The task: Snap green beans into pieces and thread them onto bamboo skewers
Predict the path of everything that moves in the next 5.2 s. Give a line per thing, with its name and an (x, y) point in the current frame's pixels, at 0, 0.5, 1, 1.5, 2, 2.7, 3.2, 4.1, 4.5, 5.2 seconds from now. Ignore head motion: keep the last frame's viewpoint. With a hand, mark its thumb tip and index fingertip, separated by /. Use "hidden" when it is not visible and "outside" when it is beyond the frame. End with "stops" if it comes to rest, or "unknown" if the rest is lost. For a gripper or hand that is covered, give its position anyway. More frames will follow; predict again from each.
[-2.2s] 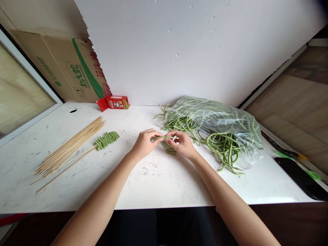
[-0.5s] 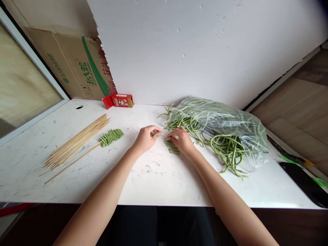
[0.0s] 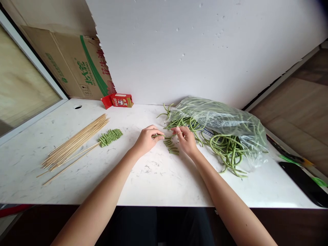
short green bean piece: hidden hidden hidden hidden hidden (170, 142) (172, 157) (174, 155) stops
right hand: (176, 128)/(171, 131) (169, 134)/(168, 138) (174, 131)/(168, 134) (167, 136)/(166, 137) (168, 138)/(166, 142) (168, 142)/(167, 141) (171, 158)/(173, 157) (171, 135)/(171, 140) (170, 136)/(169, 138) (170, 138)/(169, 143)

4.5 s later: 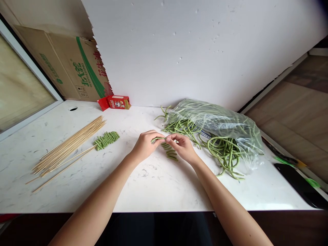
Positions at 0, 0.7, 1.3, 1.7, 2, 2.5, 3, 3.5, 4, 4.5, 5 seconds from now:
short green bean piece: hidden hidden (173, 142) (171, 160) stops
green bean tip: hidden hidden hidden hidden hidden hidden hidden hidden hidden (167, 142) (179, 133)
left hand: (165, 139)/(166, 138) (164, 141)/(166, 142) (161, 137)/(162, 133) (162, 138)/(161, 133) (164, 138)/(162, 137) (162, 131)/(159, 133) (165, 135)/(162, 137) (162, 139)/(163, 141) (162, 139)/(164, 143) (163, 141)/(165, 144) (164, 138)/(164, 138)
right hand: (168, 139)/(166, 141) (168, 141)/(166, 146) (169, 143)/(169, 142) (168, 162)/(170, 160) (166, 155)/(173, 155) (161, 150)/(163, 147) (168, 139)/(166, 140) (166, 142)/(165, 143) (166, 143)/(165, 146) (168, 144)/(166, 146) (180, 132)/(178, 131)

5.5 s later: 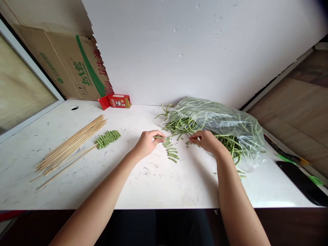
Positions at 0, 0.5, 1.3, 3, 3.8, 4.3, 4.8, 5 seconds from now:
green bean: (159, 137) (162, 138) (176, 168) (175, 166) (175, 169) (166, 161) (172, 148) (169, 144)
bamboo skewer: hidden hidden hidden hidden (128, 164) (131, 166) (135, 163) (140, 165)
left hand: (165, 139)/(165, 138) (164, 139)/(168, 137) (182, 173)/(181, 174) unknown
right hand: (191, 140)/(190, 140) (173, 139)/(170, 136) (182, 129)/(179, 129) (175, 136)/(174, 137) (177, 171)/(176, 168) (169, 166)/(168, 164) (172, 147)/(172, 149) (170, 144)/(169, 142)

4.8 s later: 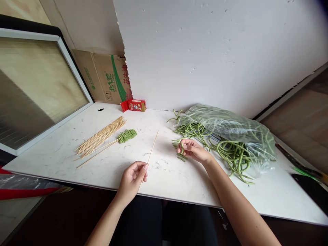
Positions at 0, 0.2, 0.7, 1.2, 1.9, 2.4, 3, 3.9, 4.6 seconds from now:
green bean: (182, 148) (180, 144) (177, 140) (173, 143) (170, 145) stops
left hand: (147, 167)/(148, 167) (149, 169)/(149, 169) (139, 170)/(140, 169) stops
right hand: (182, 146)/(182, 149) (181, 143)/(180, 143) (179, 142)/(177, 140) (174, 144)/(172, 144) (172, 145)/(170, 148) stops

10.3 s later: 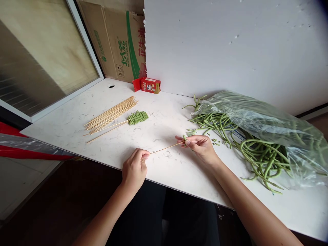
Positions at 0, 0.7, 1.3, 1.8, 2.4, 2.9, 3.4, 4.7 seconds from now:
green bean: (185, 140) (191, 137) (209, 121) (208, 127) (201, 128) (194, 130) (188, 127) (182, 126)
bamboo skewer: (160, 150) (165, 145) (185, 128) (185, 131) (183, 133) (181, 136) (177, 132) (171, 129)
left hand: (143, 154)/(148, 156) (147, 152)/(153, 153) (173, 130)/(177, 133) (182, 134)/(180, 134) (183, 136)/(181, 137) (185, 136)/(182, 137) (180, 132)/(178, 134) (172, 129)/(172, 131)
right hand: (186, 141)/(184, 142) (195, 140)/(190, 139) (218, 125)/(209, 121) (212, 125)/(208, 127) (204, 126)/(201, 132) (198, 129)/(195, 134) (210, 126)/(202, 136) (208, 138)/(207, 138)

